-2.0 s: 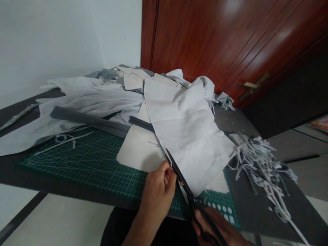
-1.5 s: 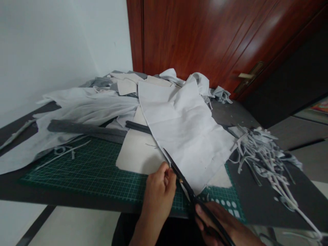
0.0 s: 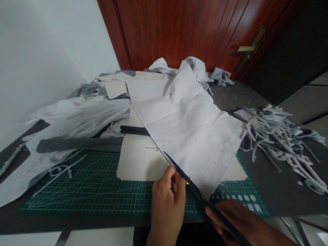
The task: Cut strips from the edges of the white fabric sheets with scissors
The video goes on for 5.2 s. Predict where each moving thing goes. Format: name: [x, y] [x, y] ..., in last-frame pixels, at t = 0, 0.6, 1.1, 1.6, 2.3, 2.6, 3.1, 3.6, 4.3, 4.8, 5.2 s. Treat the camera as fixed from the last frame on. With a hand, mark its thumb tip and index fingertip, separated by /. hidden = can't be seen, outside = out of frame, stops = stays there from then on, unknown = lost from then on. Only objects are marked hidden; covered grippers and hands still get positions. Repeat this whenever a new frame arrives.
black tailor's scissors: [195, 189] [195, 190] [193, 187] [192, 185] [189, 182] [189, 182] [189, 181] [189, 181] [190, 181] [189, 179] [191, 181]
thin white fabric strip: [174, 169] [174, 170] [174, 171] [174, 172] [175, 172] [175, 172] [175, 172] [176, 173] [172, 170] [166, 162] [168, 160]
left hand: [179, 173]/[181, 187] [179, 175]/[182, 188] [180, 176]/[182, 190] [180, 176]/[182, 191] [180, 177]/[182, 192] [180, 177]/[182, 191] [180, 177]/[182, 192] [180, 178]/[182, 193] [179, 177]/[181, 192] [166, 160]/[167, 164] [166, 149]/[166, 160]
right hand: [216, 212]/[217, 234] [211, 209]/[220, 236] [206, 202]/[216, 230] [198, 202]/[213, 221] [201, 198]/[209, 224] [201, 197]/[214, 225] [202, 196]/[213, 221] [199, 195]/[213, 223] [196, 194]/[211, 217] stops

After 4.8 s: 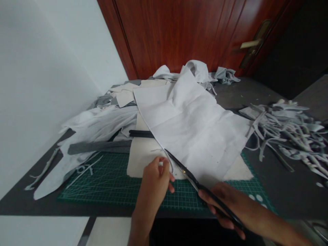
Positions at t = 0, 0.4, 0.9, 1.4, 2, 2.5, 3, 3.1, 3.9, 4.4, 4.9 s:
black tailor's scissors: [191, 177] [192, 178] [190, 174] [183, 170] stops
thin white fabric strip: [170, 161] [171, 160] [172, 162] [171, 162] [173, 166] [174, 167] stops
left hand: [169, 159]/[171, 163] [169, 149]/[170, 159] [170, 153]/[170, 163] [169, 154]/[172, 163] [170, 154]/[174, 163] stops
right hand: [196, 190]/[211, 213] [196, 188]/[212, 213] [196, 187]/[208, 209] [189, 181]/[199, 201] [188, 181]/[202, 206] stops

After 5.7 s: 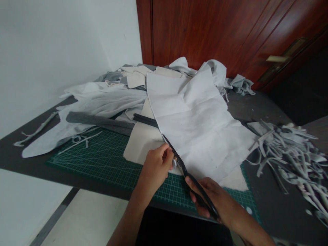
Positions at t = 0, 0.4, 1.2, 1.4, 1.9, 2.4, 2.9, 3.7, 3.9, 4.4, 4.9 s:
black tailor's scissors: [181, 164] [181, 164] [180, 165] [180, 166] [180, 166] [182, 164] [181, 163] [178, 159] [180, 161] [226, 154] [214, 112]
thin white fabric strip: [174, 162] [174, 162] [173, 163] [173, 164] [155, 153] hidden hidden hidden hidden hidden hidden
left hand: [173, 149]/[172, 161] [173, 149]/[173, 161] [173, 149]/[173, 161] [173, 150]/[173, 161] [152, 137]/[150, 154] [157, 137]/[159, 138] [160, 131]/[161, 136] [160, 131]/[160, 136] [161, 129]/[159, 135] [185, 132]/[184, 149] [228, 107]/[223, 117]
right hand: [184, 177]/[191, 203] [183, 176]/[191, 202] [178, 182]/[191, 205] [179, 182]/[190, 204] [183, 181]/[192, 205] [186, 179]/[191, 202] [186, 180]/[191, 200] [180, 173]/[185, 196] [185, 177]/[189, 201] [228, 186]/[225, 204] [198, 135]/[201, 137]

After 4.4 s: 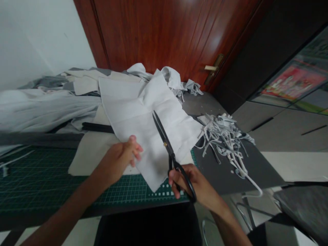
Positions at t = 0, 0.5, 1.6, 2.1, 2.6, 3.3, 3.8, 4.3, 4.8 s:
black tailor's scissors: [169, 148] [159, 115] [201, 108] [201, 106] [188, 111] [180, 115] [187, 112] [188, 111] [176, 120]
white fabric sheet: [151, 123] [151, 123] [147, 125] [144, 125] [131, 126] [142, 128] [142, 130] [142, 125] [138, 130]
left hand: [134, 136]/[140, 152] [167, 110]/[168, 118] [195, 120]/[196, 120] [184, 117]/[183, 115] [150, 103]/[146, 104] [174, 114]/[175, 115] [174, 114]/[174, 115] [174, 113]/[171, 116] [165, 103]/[165, 104]
right hand: [166, 174]/[171, 190] [149, 137]/[152, 138] [199, 113]/[203, 117] [198, 113]/[198, 119] [188, 120]/[192, 122] [181, 123]/[186, 123] [184, 119]/[189, 123] [186, 117]/[189, 122] [178, 126]/[184, 125]

